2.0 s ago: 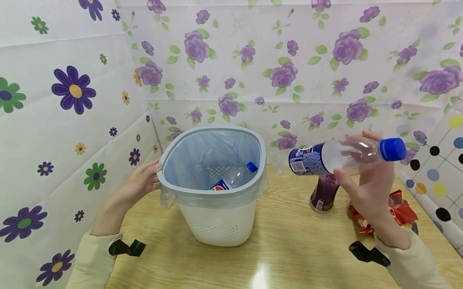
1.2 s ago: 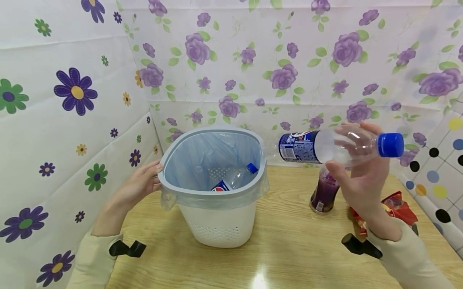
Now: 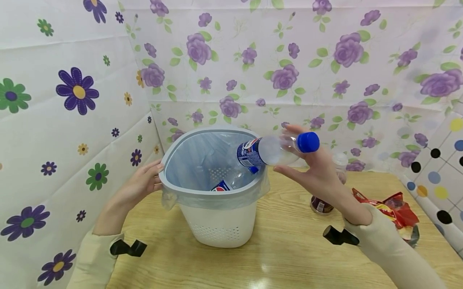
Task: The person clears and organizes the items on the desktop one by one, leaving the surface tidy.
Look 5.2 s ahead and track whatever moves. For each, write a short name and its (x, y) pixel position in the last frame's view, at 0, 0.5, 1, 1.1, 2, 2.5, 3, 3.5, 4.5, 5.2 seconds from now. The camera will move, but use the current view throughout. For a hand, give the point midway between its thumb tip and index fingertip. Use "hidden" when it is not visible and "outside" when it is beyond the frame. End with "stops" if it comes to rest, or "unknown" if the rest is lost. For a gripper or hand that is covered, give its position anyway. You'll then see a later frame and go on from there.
clear Pepsi bottle with blue cap: (270, 151) (248, 149) (220, 173) stops
purple drink bottle with white cap: (323, 202) (323, 202) (323, 202) (323, 202) (323, 202) (323, 202) (323, 202) (323, 202) (329, 185) (329, 184)
right hand: (278, 149) (255, 145) (255, 143) (258, 143) (299, 145) (316, 145) (328, 149) (334, 153) (334, 163) (326, 170)

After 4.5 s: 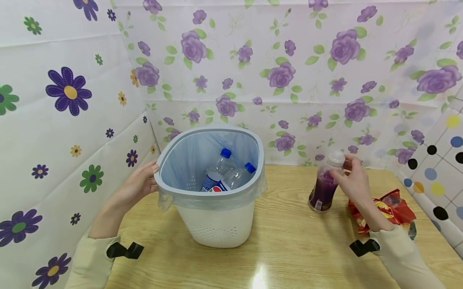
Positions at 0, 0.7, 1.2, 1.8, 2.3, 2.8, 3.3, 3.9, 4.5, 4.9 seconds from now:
purple drink bottle with white cap: (326, 184) (327, 183) (325, 184) (323, 176) (323, 171) stops
right hand: (331, 161) (323, 168) (322, 167) (323, 162) stops

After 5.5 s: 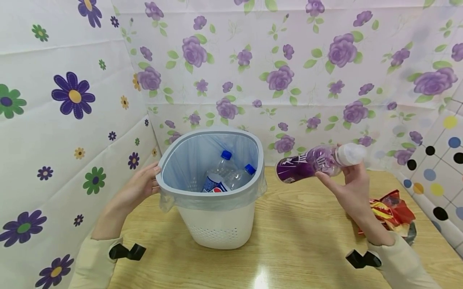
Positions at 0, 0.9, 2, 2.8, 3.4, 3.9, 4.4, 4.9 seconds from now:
purple drink bottle with white cap: (316, 164) (320, 164) (326, 162) (329, 159) (333, 155) (335, 147) (328, 137) (300, 135)
right hand: (324, 159) (327, 159) (335, 158) (340, 154) (343, 149) (343, 143) (337, 136) (315, 132)

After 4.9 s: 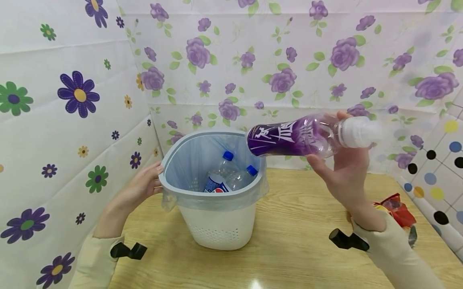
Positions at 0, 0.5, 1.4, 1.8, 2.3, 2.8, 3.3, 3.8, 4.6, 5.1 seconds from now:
purple drink bottle with white cap: (305, 136) (264, 150) (219, 172) stops
right hand: (319, 134) (281, 142) (261, 157) (284, 157) (295, 164) (309, 172) (322, 177) (328, 183) (344, 205) (358, 206)

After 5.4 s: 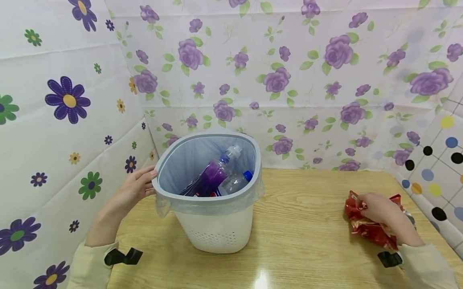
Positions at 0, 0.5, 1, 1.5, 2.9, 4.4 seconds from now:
crumpled red snack bag: (376, 218) (365, 204) (357, 191) (352, 176) (327, 163) (271, 147)
right hand: (353, 208) (346, 198) (340, 190) (334, 182) (317, 175) (283, 155)

